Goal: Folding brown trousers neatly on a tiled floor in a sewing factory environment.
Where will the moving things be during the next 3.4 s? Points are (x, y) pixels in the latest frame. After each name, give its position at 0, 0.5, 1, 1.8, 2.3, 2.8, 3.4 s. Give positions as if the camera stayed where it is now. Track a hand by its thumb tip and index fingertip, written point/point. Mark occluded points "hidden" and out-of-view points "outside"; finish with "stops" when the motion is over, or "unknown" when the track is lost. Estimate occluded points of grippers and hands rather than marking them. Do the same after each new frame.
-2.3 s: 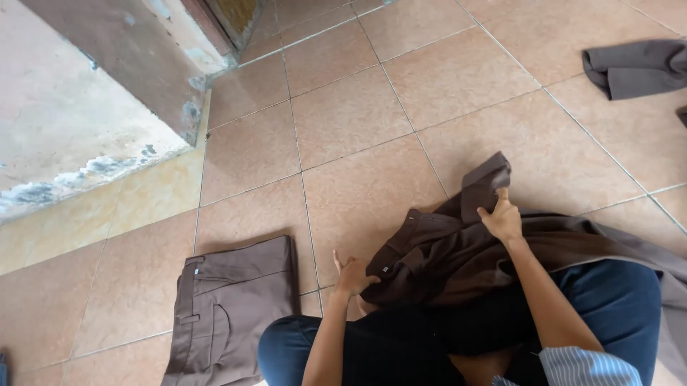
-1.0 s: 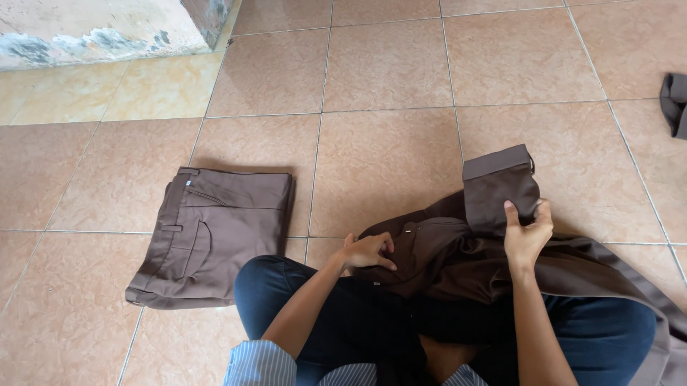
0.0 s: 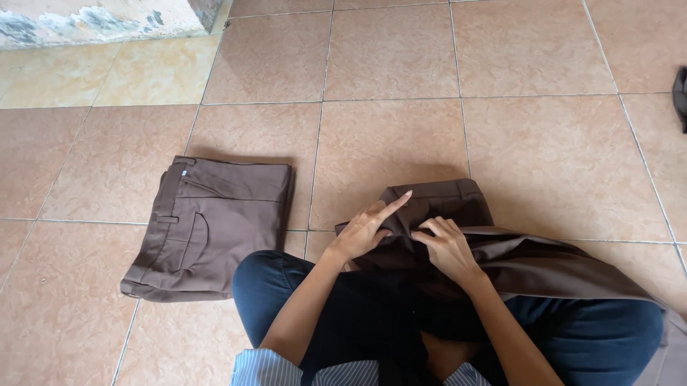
brown trousers: (472, 247) (427, 235) (405, 226) (394, 224) (418, 210) (403, 217) (406, 221)
left hand: (387, 233)/(407, 197) (320, 172)/(321, 163) (285, 162)/(284, 157) (263, 163)/(263, 156) (253, 168)/(245, 154) (250, 170)/(249, 156) (243, 170)/(238, 159)
right hand: (429, 232)/(417, 240) (487, 220)/(491, 212) (471, 240)/(472, 210) (465, 222)/(470, 219) (601, 222)/(604, 219) (493, 253)/(484, 234) (491, 223)/(488, 211)

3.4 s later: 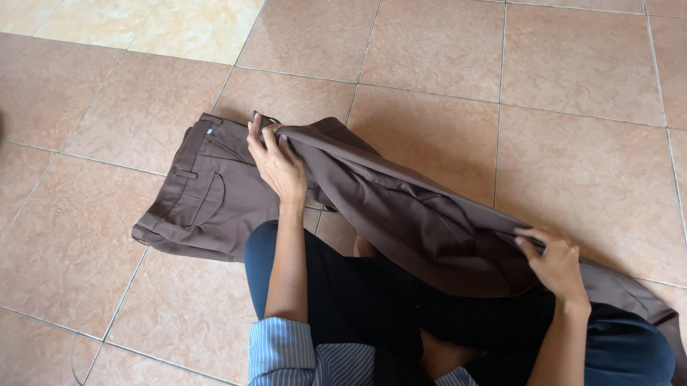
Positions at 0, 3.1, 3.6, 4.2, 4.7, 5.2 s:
brown trousers: (435, 225) (253, 202) (253, 213) (395, 202) (558, 124) (492, 191)
right hand: (519, 243)/(518, 230) (460, 308)/(462, 285) (537, 275)/(541, 243) (657, 223)/(656, 206) outside (636, 269)/(671, 277)

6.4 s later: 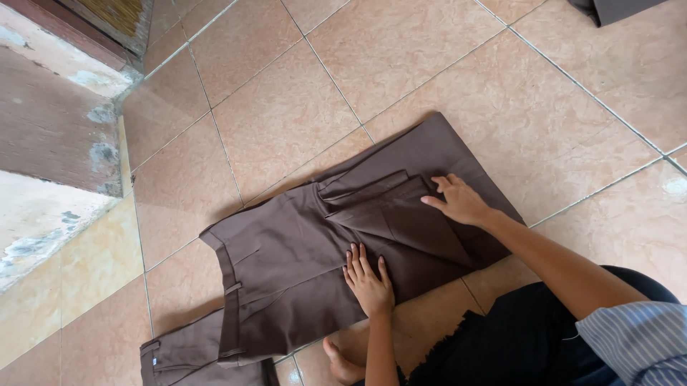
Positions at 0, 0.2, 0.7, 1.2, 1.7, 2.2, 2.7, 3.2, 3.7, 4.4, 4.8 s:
brown trousers: (360, 234) (362, 233) (363, 233) (447, 191) (450, 195) (450, 185) (444, 182) (444, 187) (438, 184) (439, 203) (408, 212)
left hand: (382, 260)/(361, 247) (381, 259)/(361, 245) (379, 261)/(360, 249) (381, 260)/(363, 247) (385, 259)/(364, 248) (391, 259)/(375, 250) (393, 260)/(367, 246) (385, 256)/(374, 247) (388, 250)/(378, 243) (398, 258)/(390, 249) (290, 321)/(287, 345)
right hand: (426, 200)/(437, 179) (411, 216)/(423, 188) (419, 150)/(425, 144) outside (654, 109)/(657, 92) (522, 100)/(522, 98) (516, 87)/(543, 46) (606, 102)/(620, 67) (427, 158)/(421, 135) (410, 270)/(400, 243) (450, 305)/(453, 283)

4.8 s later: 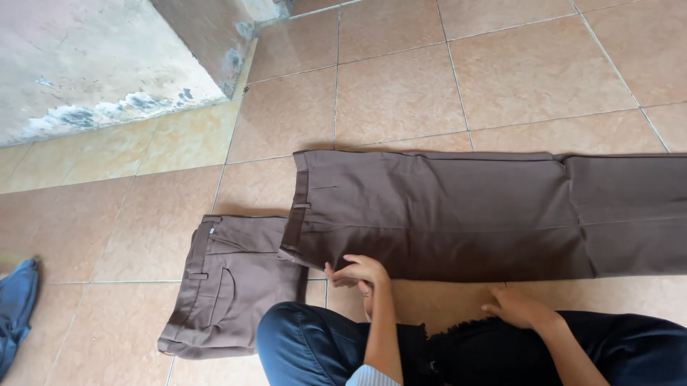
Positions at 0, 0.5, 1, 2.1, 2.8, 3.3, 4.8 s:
left hand: (340, 257)/(326, 276) (328, 235)/(316, 244) (308, 254)/(296, 277) (441, 267)/(420, 238) stops
right hand: (485, 308)/(491, 294) (477, 286)/(479, 268) (477, 283)/(477, 267) (489, 265)/(494, 239) (513, 256)/(556, 253) (486, 259)/(488, 240) unknown

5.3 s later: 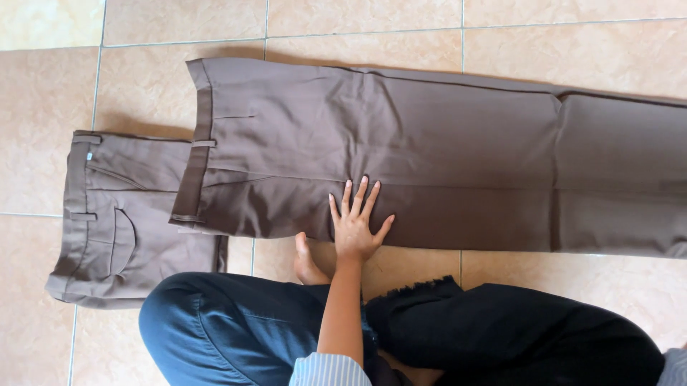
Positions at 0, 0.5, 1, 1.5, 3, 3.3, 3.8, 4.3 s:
brown trousers: hidden hidden (380, 154) (378, 155) (494, 160) (465, 149) (447, 142) (447, 144)
left hand: (395, 218)/(380, 184) (397, 217)/(381, 183) (400, 215)/(385, 182) (379, 209)/(371, 179) (382, 202)/(378, 184) (381, 200)/(378, 182) (376, 201)/(373, 187) (367, 199)/(363, 189)

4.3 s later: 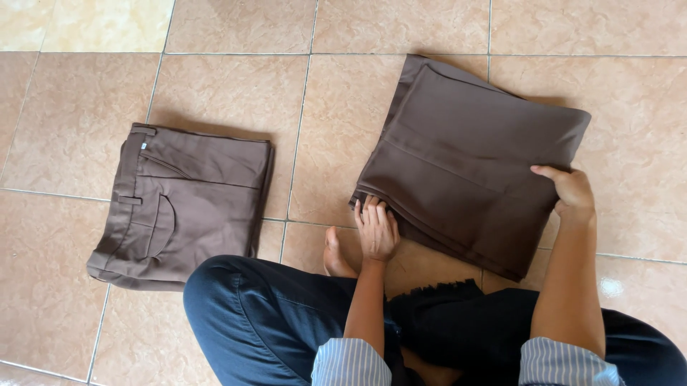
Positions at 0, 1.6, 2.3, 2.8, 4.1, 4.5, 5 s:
brown trousers: (472, 166) (461, 222) (183, 109) (182, 213) hidden hidden hidden
left hand: (389, 214)/(386, 204) (393, 174)/(390, 173) (122, 107)/(123, 97) (216, 267)/(213, 272) (353, 207)/(351, 187) (362, 219)/(358, 197) (363, 228)/(358, 207)
right hand: (540, 167)/(546, 168) (442, 297)/(399, 275) (428, 301)/(442, 247) (421, 299)/(429, 260) outside outside (499, 271)/(506, 253)

